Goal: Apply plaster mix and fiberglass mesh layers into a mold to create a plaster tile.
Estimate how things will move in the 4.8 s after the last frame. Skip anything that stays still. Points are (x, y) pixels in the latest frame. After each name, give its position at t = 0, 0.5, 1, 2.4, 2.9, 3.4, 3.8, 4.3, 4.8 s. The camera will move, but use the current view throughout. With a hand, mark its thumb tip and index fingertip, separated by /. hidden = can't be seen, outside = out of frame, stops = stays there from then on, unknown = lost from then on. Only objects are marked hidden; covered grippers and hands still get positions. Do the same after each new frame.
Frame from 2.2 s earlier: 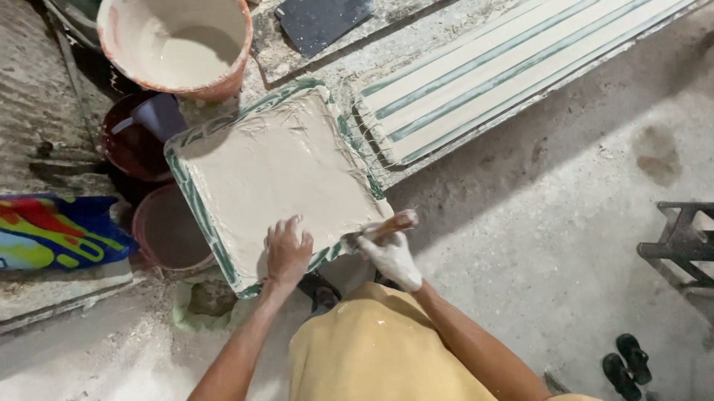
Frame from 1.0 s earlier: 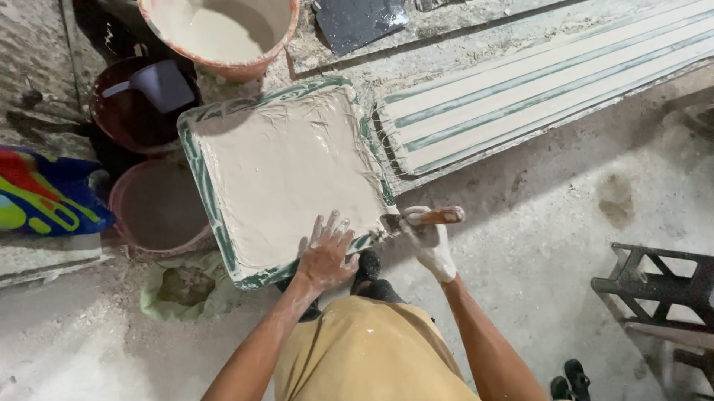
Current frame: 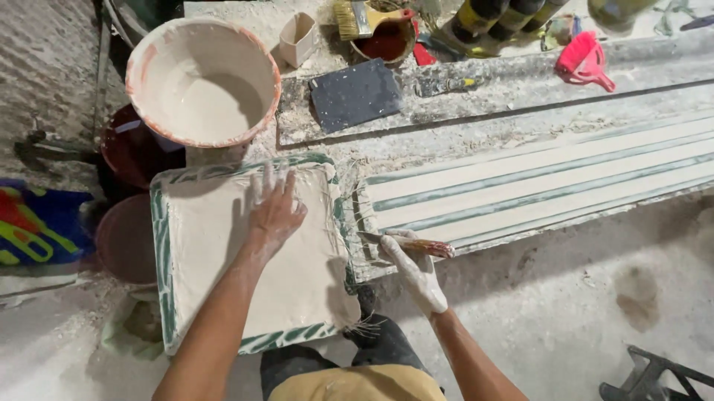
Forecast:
putty knife with wooden handle: (408, 243) (377, 183) (361, 151) (342, 147) (357, 163) (368, 171) (373, 187) (381, 232) (361, 277)
left hand: (303, 205)/(292, 171) (297, 204)/(288, 180) (318, 199)/(316, 173) (312, 168)/(319, 161) (310, 202)/(311, 186) (315, 204)/(319, 175) (312, 201)/(313, 179) (321, 249)/(320, 237) (322, 287)/(330, 264)
right hand: (383, 241)/(386, 237) (350, 177)/(355, 176) (335, 150)/(343, 153) (316, 155)/(321, 153) (336, 159)/(350, 173) (345, 156)/(353, 165) (348, 172)/(358, 177) (362, 221)/(367, 228) (337, 279)/(345, 286)

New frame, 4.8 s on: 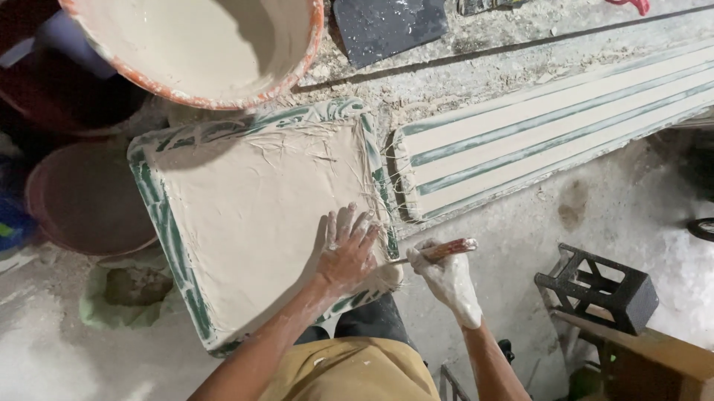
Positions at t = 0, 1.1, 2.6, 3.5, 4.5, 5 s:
putty knife with wooden handle: (433, 253) (414, 230) (464, 219) (463, 241) (469, 256) (462, 256)
left hand: (371, 253)/(375, 227) (383, 280)/(371, 243) (392, 259)/(388, 217) (371, 204)/(356, 170) (341, 187)/(330, 150) (328, 145)/(298, 113)
right hand: (406, 255)/(412, 261) (399, 244)/(396, 233) (439, 205)/(440, 210) (437, 225)/(438, 229) (443, 241)/(442, 243) (436, 244)/(435, 246)

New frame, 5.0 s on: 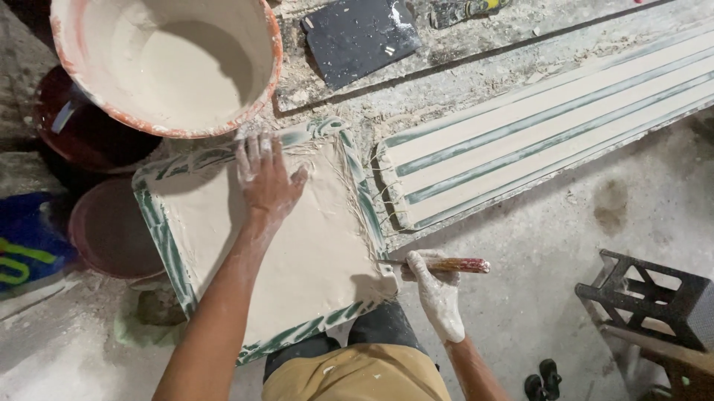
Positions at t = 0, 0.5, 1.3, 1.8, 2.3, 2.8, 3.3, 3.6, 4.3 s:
putty knife with wooden handle: (437, 264) (432, 263) (433, 270) (439, 276) (445, 312) (451, 375) outside outside outside
left hand: (302, 164)/(273, 137) (244, 206)/(197, 186) (218, 220)/(167, 216) (171, 212)/(141, 189) (171, 271)/(155, 220) (199, 342)/(188, 295) outside/(190, 382) (288, 374)/(242, 354) (367, 353)/(332, 326)
right hand: (409, 253)/(411, 255) (408, 258)/(408, 256) (408, 265)/(408, 262) (414, 270)/(415, 267) (418, 301)/(419, 301) (427, 364)/(428, 360) outside outside outside

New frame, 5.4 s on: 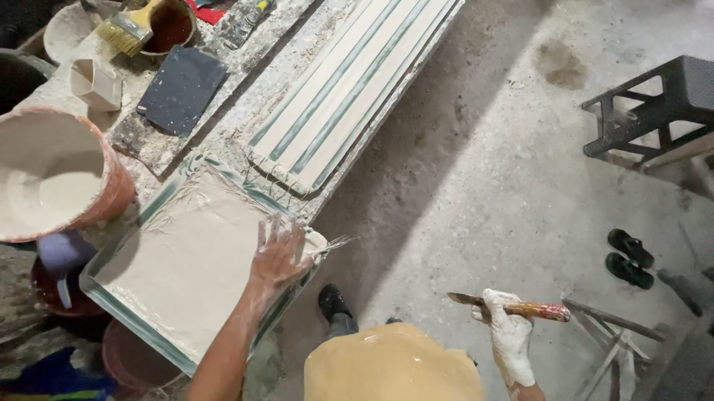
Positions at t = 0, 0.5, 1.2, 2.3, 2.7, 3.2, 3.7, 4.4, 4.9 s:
putty knife with wooden handle: (510, 306) (506, 311) (504, 300) (479, 209) (458, 136) (439, 119) (430, 150) (429, 178) (433, 185)
left hand: (315, 257)/(302, 223) (332, 264)/(325, 232) (315, 247)/(302, 214) (257, 173)/(232, 154) (204, 157)/(173, 164) (211, 156)/(181, 157) (160, 232)/(153, 258) (148, 254)/(117, 270) (167, 281)/(130, 294)
right hand: (490, 296)/(490, 296) (487, 303)/(487, 301) (486, 291)/(485, 289) (462, 202)/(463, 204) (440, 136)/(441, 140) (420, 120)/(422, 126) (412, 152)/(415, 157) (411, 180)/(414, 184) (414, 185)/(417, 188)

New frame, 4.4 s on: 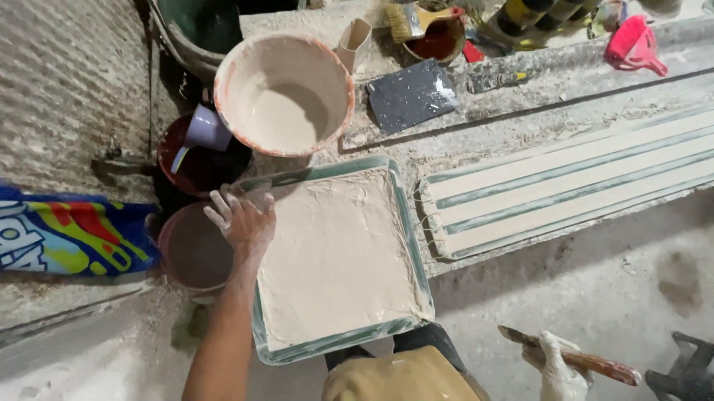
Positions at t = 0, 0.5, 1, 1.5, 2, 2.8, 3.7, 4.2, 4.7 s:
putty knife with wooden handle: (570, 355) (570, 365) (593, 385) (604, 400) (592, 387) (569, 346) (578, 313) (528, 172) (467, 147)
left hand: (270, 205)/(236, 197) (268, 241)/(231, 225) (339, 195)/(310, 174) (409, 215)/(404, 187) (399, 200)/(391, 173) (275, 254)/(241, 239) (403, 369)/(383, 331) (370, 307)/(348, 280) (313, 342)/(315, 317)
right hand: (549, 341)/(546, 344) (548, 347)/(547, 351) (574, 364)/(569, 368) (586, 377)/(581, 380) (571, 364)/(569, 367) (544, 332)/(542, 333) (551, 301)/(549, 301) (523, 161)/(516, 167) (481, 128)/(475, 135)

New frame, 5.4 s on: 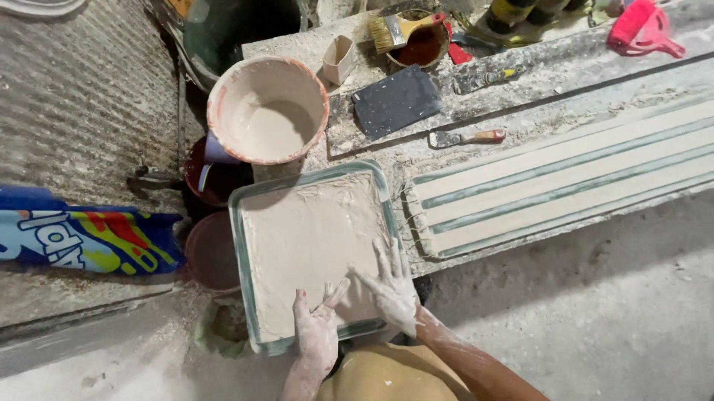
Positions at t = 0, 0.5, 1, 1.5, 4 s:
left hand: (302, 296)/(343, 284) (255, 328)/(266, 314) (264, 291)/(272, 282) (251, 240)/(257, 222) (428, 288)/(403, 279)
right hand: (369, 285)/(348, 268) (313, 285)/(311, 253) (332, 314)/(345, 286) (420, 362)/(453, 347) (595, 30)/(601, 13)

